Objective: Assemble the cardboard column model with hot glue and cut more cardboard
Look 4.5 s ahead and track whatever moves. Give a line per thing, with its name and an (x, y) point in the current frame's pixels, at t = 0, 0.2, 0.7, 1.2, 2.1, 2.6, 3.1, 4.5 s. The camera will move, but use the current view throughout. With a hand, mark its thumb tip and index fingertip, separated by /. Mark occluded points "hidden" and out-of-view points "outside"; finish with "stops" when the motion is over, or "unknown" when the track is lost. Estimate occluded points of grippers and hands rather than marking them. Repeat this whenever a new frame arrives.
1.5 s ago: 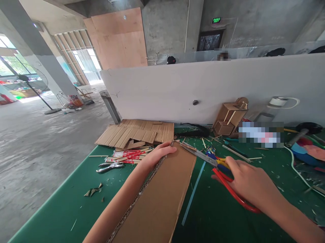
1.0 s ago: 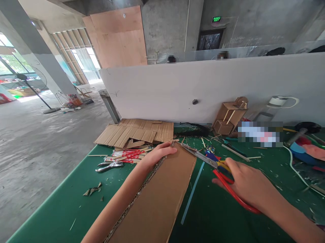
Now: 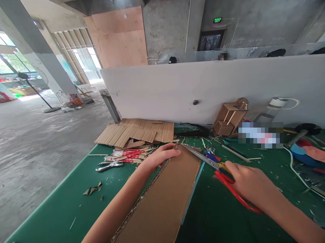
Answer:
cardboard column model: (161, 199) (160, 199) (162, 180) (175, 143) (172, 143) (176, 143) (178, 145) (179, 142)
red and yellow scissors: (221, 170) (222, 163) (246, 158) (249, 164) (252, 173) (254, 180) (264, 188) (264, 188)
small cardboard box with string: hidden hidden hidden hidden (179, 168) (178, 169) (180, 174) (179, 153)
left hand: (181, 151)/(178, 147) (180, 149)/(177, 145) (160, 138)/(162, 123) (166, 150)/(160, 128) (152, 126)/(163, 110) (160, 120)/(162, 104) (177, 142)/(162, 110) (176, 134)/(158, 105)
right hand: (227, 169)/(226, 170) (224, 164)/(229, 166) (239, 158)/(251, 168) unknown

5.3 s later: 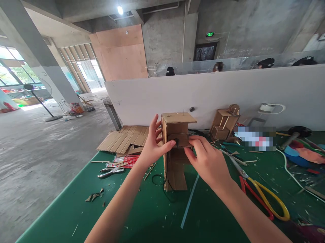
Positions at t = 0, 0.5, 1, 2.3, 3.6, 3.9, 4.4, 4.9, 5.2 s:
cardboard column model: (174, 153) (174, 153) (175, 147) (177, 148) (183, 181) (181, 184) (180, 183) stops
small cardboard box with string: (179, 140) (179, 141) (176, 161) (177, 174) (188, 208) (188, 211) stops
left hand: (174, 143)/(157, 115) (173, 143)/(158, 116) (173, 143)/(156, 116) (179, 152)/(167, 120) (183, 145)/(179, 127) (182, 144)/(179, 127) (183, 143)/(180, 128) (182, 141)/(179, 128) (182, 140)/(180, 125)
right hand: (190, 146)/(189, 145) (190, 148)/(189, 148) (187, 168)/(186, 168) (183, 167)/(179, 162) (178, 142)/(172, 138) (178, 141)/(172, 138) (178, 142)/(172, 138) (177, 140)/(171, 137) (175, 141)/(171, 136)

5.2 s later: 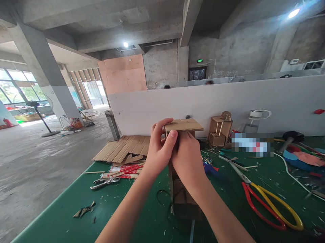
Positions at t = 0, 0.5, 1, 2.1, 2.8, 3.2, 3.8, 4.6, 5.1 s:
cardboard column model: (176, 174) (175, 174) (174, 175) (175, 179) (174, 182) stops
small cardboard box with string: (185, 204) (183, 203) (183, 205) (186, 212) (188, 215) stops
left hand: (175, 130)/(174, 121) (175, 129)/(173, 120) (174, 129)/(171, 121) (171, 127)/(172, 122) (168, 125)/(171, 122) (165, 125)/(170, 121) stops
right hand: (170, 135)/(167, 133) (171, 136)/(167, 134) (170, 135)/(167, 134) (170, 136)/(168, 138) (170, 138)/(168, 139) (170, 138)/(168, 140) (171, 141)/(169, 142) stops

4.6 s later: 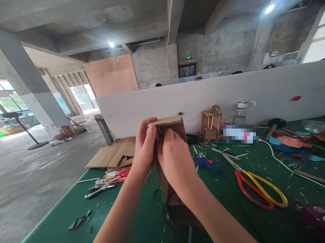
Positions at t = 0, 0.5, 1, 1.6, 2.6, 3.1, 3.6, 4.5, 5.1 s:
cardboard column model: (165, 181) (165, 181) (165, 181) (170, 174) (169, 176) (168, 178) (168, 178) (168, 172) (168, 177)
small cardboard box with string: (181, 211) (181, 211) (183, 213) (180, 208) (178, 209) (182, 209) (182, 210) (178, 203) (178, 202)
left hand: (152, 124)/(157, 120) (151, 124)/(157, 120) (150, 124)/(156, 120) (155, 123)/(158, 122) (159, 127)/(162, 122) (154, 124)/(159, 121) (155, 126)/(159, 122) (158, 126)/(158, 122) (163, 130)/(159, 124)
right hand: (162, 140)/(161, 142) (163, 141)/(161, 142) (163, 141)/(161, 143) (161, 139)/(157, 143) (162, 134)/(157, 136) (162, 135)/(158, 135) stops

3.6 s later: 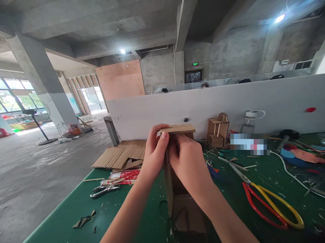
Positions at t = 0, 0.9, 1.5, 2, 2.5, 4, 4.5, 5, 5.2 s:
cardboard column model: (176, 184) (175, 178) (175, 183) (176, 186) (176, 183) (169, 155) stops
small cardboard box with string: (189, 219) (185, 211) (185, 210) (186, 209) (187, 210) (172, 185) stops
left hand: (166, 132)/(169, 128) (169, 132)/(168, 128) (174, 136)/(169, 130) (173, 139)/(169, 132) (172, 138)/(168, 131) (156, 133)/(157, 124) (140, 125)/(140, 132) (143, 168)/(152, 157) (153, 146)/(145, 126)
right hand: (171, 141)/(167, 140) (173, 139)/(168, 139) (173, 141)/(168, 138) (173, 143)/(169, 145) (171, 143)/(169, 148) unknown

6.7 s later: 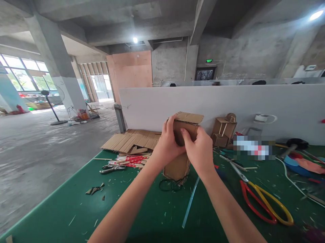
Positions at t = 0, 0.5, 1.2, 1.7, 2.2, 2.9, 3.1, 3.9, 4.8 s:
cardboard column model: (181, 148) (180, 150) (180, 149) (179, 148) (179, 141) stops
blue hot glue gun: (218, 171) (218, 171) (218, 171) (210, 165) hidden hidden hidden hidden hidden
left hand: (188, 144)/(177, 115) (188, 143)/(174, 114) (192, 145)/(180, 115) (191, 146)/(180, 115) (186, 140)/(176, 112) (185, 142)/(177, 115) stops
right hand: (183, 128)/(186, 133) (183, 129)/(188, 136) (209, 157)/(208, 157) (221, 170)/(217, 162) (230, 149)/(222, 148) (206, 150)/(206, 158) (204, 148)/(202, 156) (205, 154)/(211, 165) (203, 155)/(204, 159)

